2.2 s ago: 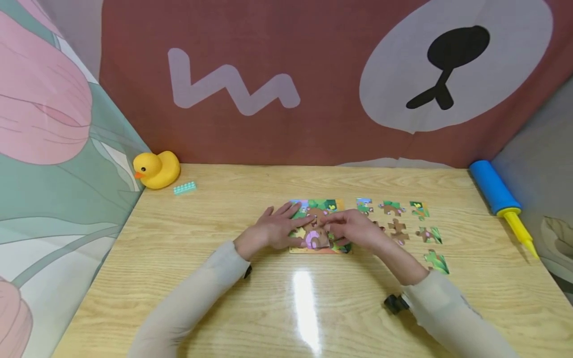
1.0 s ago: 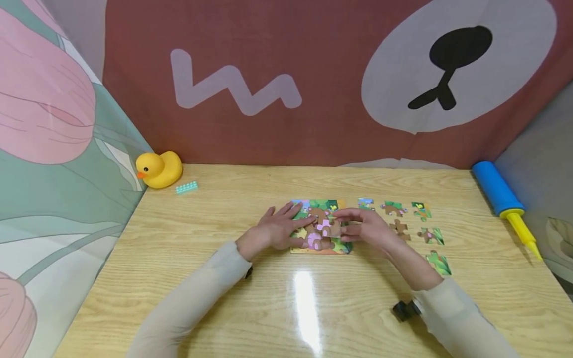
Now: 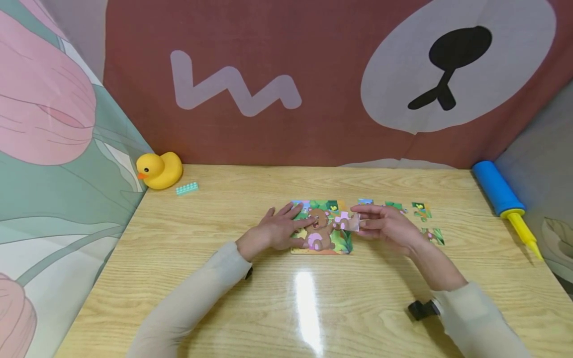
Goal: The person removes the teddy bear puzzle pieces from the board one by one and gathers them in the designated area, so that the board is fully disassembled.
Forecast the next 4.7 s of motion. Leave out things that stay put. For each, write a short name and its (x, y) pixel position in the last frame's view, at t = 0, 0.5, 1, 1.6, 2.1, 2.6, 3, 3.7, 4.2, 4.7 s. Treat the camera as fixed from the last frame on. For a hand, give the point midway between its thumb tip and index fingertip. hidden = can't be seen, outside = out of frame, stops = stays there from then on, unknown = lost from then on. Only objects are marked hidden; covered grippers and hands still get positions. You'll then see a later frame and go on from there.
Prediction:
pink and brown puzzle piece: (349, 222) (360, 220) (371, 220) (385, 224) (396, 230) (404, 238) (406, 245) (405, 257) stops
right hand: (358, 217) (368, 215) (380, 213) (397, 216) (408, 220) (417, 228) (421, 236) (417, 244) (424, 244) (420, 234)

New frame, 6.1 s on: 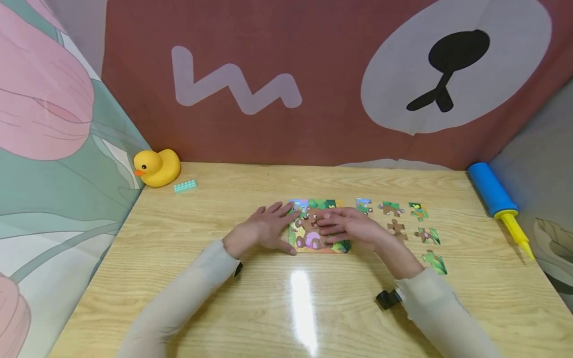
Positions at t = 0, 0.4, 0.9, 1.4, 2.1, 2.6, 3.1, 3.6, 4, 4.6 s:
yellow puzzle piece with bear foot: (300, 240) (300, 240) (300, 240) (300, 239) (301, 237) (306, 233) (323, 225) (337, 223) (354, 224) (370, 226)
right hand: (323, 216) (315, 221) (311, 223) (305, 225) (304, 228) (309, 224) (329, 216) (344, 216) (359, 216) (376, 217)

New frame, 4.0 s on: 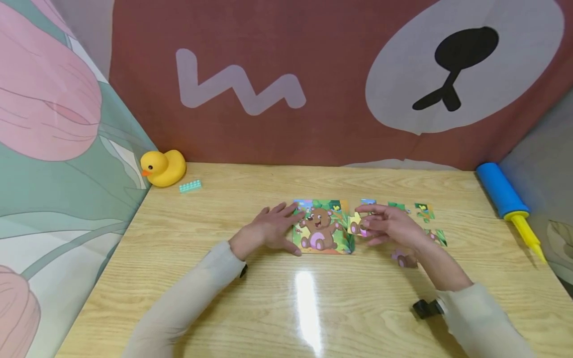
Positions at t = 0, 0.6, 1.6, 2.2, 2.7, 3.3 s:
yellow puzzle piece with bear foot: (358, 225) (375, 227) (379, 247) (380, 252) stops
right hand: (363, 217) (381, 218) (384, 236) (385, 241) (390, 237) unknown

